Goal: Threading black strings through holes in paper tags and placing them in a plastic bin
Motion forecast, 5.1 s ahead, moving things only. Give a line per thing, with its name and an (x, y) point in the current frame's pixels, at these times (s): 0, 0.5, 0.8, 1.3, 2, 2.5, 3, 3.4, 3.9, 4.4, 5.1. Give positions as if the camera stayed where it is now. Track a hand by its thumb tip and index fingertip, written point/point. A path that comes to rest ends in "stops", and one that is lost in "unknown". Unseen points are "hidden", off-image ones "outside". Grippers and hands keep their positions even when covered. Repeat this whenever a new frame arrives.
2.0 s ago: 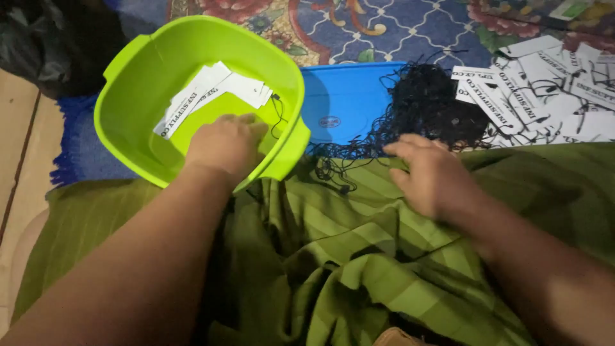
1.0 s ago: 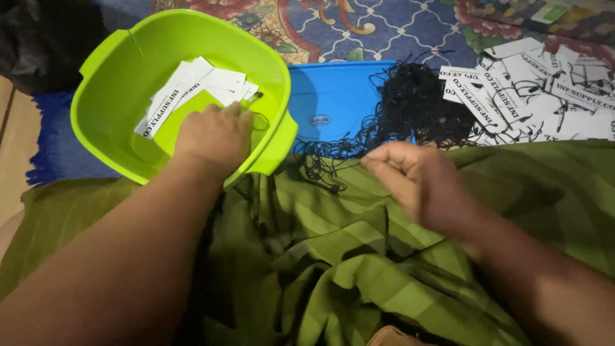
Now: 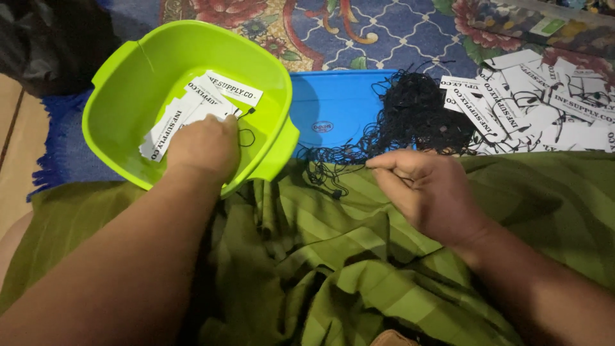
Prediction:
white paper tag: (213, 115) (204, 91) (252, 70) (353, 171) (357, 180) (366, 179) (370, 192) (329, 177) (341, 165) (355, 162) (352, 182)
black string loop: (357, 169) (359, 172) (356, 167) (348, 188) hidden hidden (357, 170) (362, 162) (352, 171) (379, 192) (364, 171)
left hand: (223, 134)/(223, 133) (185, 109)/(188, 95) (222, 75)/(219, 40) (337, 178)/(327, 163) (352, 183)/(359, 172) (339, 179)/(329, 138) (351, 189)/(332, 115) (325, 157)/(337, 145) (337, 173)/(344, 161) (371, 174)/(357, 155) (367, 184)/(353, 162)
right hand: (382, 171)/(367, 167) (378, 174)/(366, 176) (377, 169)/(371, 164) (361, 189)/(352, 197) (368, 187)/(368, 196) (364, 194)/(354, 149) (374, 171)/(367, 161) (418, 141)/(415, 140) (358, 187)/(351, 181) (372, 173)/(369, 176) (365, 180)/(363, 183)

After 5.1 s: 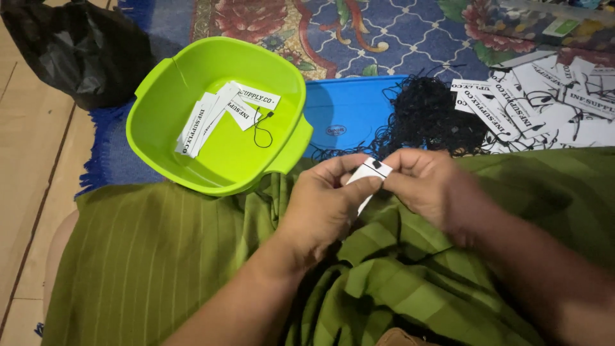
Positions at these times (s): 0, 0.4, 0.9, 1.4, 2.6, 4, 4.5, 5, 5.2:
white paper tag: (367, 181) (375, 179) (364, 189) (380, 171) (418, 126) hidden hidden hidden hidden
white paper tag: hidden hidden hidden hidden hidden hidden (234, 103) (308, 111) (380, 197)
black string loop: (379, 170) (385, 164) (372, 165) (388, 165) (392, 173) hidden hidden hidden hidden
black string loop: hidden hidden hidden hidden hidden (396, 176) (389, 158) (373, 164) hidden
left hand: (382, 181)/(368, 162) (371, 174)/(377, 165) (366, 177)/(360, 166) (386, 187)/(379, 162) (353, 192)/(344, 148) (256, 132)/(253, 133) (232, 113)/(238, 98) (296, 95)/(296, 75) (372, 162)/(387, 156)
right hand: (380, 179)/(379, 182) (391, 177)/(389, 173) (381, 177)/(383, 185) (383, 177)/(378, 177) (457, 137)/(448, 136) (409, 173)/(403, 172) (402, 158)/(386, 150) (387, 171)/(383, 165) (395, 183)/(386, 183)

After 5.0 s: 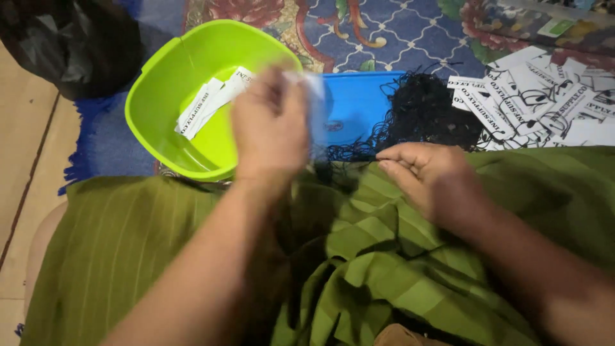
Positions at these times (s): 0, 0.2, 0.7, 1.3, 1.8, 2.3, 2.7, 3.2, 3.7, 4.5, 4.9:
white paper tag: (309, 106) (380, 195) (368, 197) (366, 196) (370, 202) (382, 208) (388, 208) (386, 202) (389, 212) (363, 201) (353, 204)
black string loop: (373, 161) hidden hidden hidden (378, 169) (371, 167) (372, 166) (367, 170) (363, 173) (375, 168) (366, 175)
left hand: (298, 90)/(298, 69) (373, 159)/(388, 154) (359, 169)/(365, 173) (355, 164)/(365, 168) (357, 159)/(365, 162) (360, 163)/(372, 159) (360, 165)/(375, 158) (364, 168)/(370, 157) (358, 174)/(327, 145) (344, 176)/(348, 179) (355, 168)/(357, 166)
right hand: (387, 169)/(383, 163) (395, 181)/(386, 181) (420, 159)/(416, 155) (427, 152)/(422, 130) (383, 175)/(380, 175) (383, 167)/(379, 173) (384, 164)/(385, 170) (381, 169)/(377, 171) (375, 177)/(365, 174) (422, 140)/(432, 146) (380, 190)/(370, 186)

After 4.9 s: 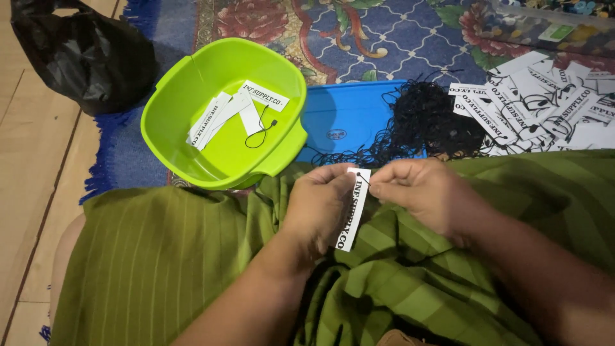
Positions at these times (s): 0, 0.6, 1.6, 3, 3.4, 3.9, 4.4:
white paper tag: (353, 209) (366, 178) (358, 198) (369, 175) (366, 176) (364, 178) (366, 196)
black string loop: (365, 180) (370, 173) (371, 173) (374, 172) (371, 170) (367, 167) (375, 166)
left hand: (353, 173)/(356, 170) (365, 167)/(370, 176) (357, 165)/(361, 166) (367, 165)/(371, 176) (370, 166)/(374, 174) (356, 163)/(367, 171) (362, 164)/(369, 163)
right hand: (379, 194)/(369, 190) (379, 185)/(374, 184) (379, 176)/(369, 171) (382, 175)/(377, 174) (376, 176)/(370, 174) (379, 179)/(373, 175) (380, 176)/(380, 166)

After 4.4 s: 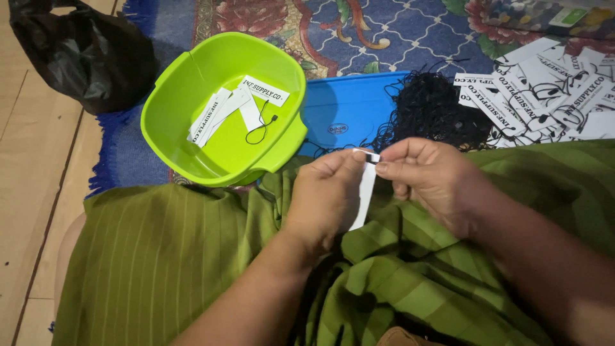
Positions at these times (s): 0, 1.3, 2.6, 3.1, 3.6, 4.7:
lime green plastic basin: (224, 109) (224, 109) (224, 109) (224, 109) (224, 109) (263, 113)
white paper tag: (364, 189) (513, 106) hidden hidden hidden hidden
black string loop: hidden hidden (408, 145) (398, 153) (388, 161) (381, 166)
left hand: (359, 156)/(367, 156) (351, 175)/(349, 164) (358, 168)/(364, 173) (375, 174)/(370, 192) (323, 119)/(322, 130) (268, 145)/(261, 131)
right hand: (378, 168)/(378, 159) (508, 120)/(478, 113) (434, 132)/(430, 130) (380, 186)/(362, 177) (397, 155)/(390, 151) (397, 168)/(389, 167)

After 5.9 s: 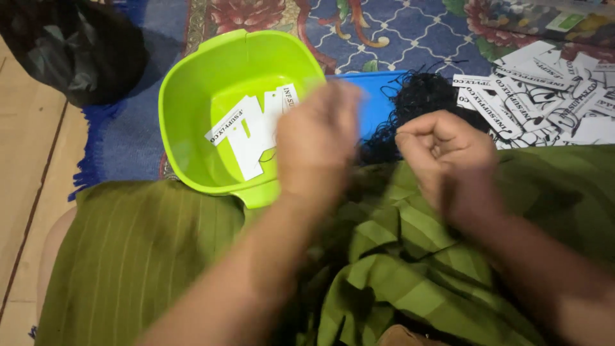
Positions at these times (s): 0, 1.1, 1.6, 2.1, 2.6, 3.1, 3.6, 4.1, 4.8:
white paper tag: hidden (388, 194) (383, 198) (394, 202) (378, 189) (365, 192) (368, 186) (371, 181) (376, 163)
black string loop: (396, 144) (381, 155) (364, 158) (381, 158) (388, 149) (376, 161) (377, 158) stops
left hand: (348, 101)/(346, 103) (373, 163)/(383, 158) (359, 165)/(356, 172) (364, 154)/(370, 156) (366, 166)/(369, 161) (361, 166)/(368, 158) (383, 154)/(390, 170) (372, 158)/(367, 153) (368, 149)/(375, 161)
right hand: (405, 144)/(401, 145) (395, 156)/(390, 161) (378, 172)/(368, 151) (386, 170)/(374, 156) (399, 147)/(394, 148) (394, 170)/(386, 174) (392, 170)/(387, 173) (394, 163)/(385, 169) (389, 164)/(384, 164)

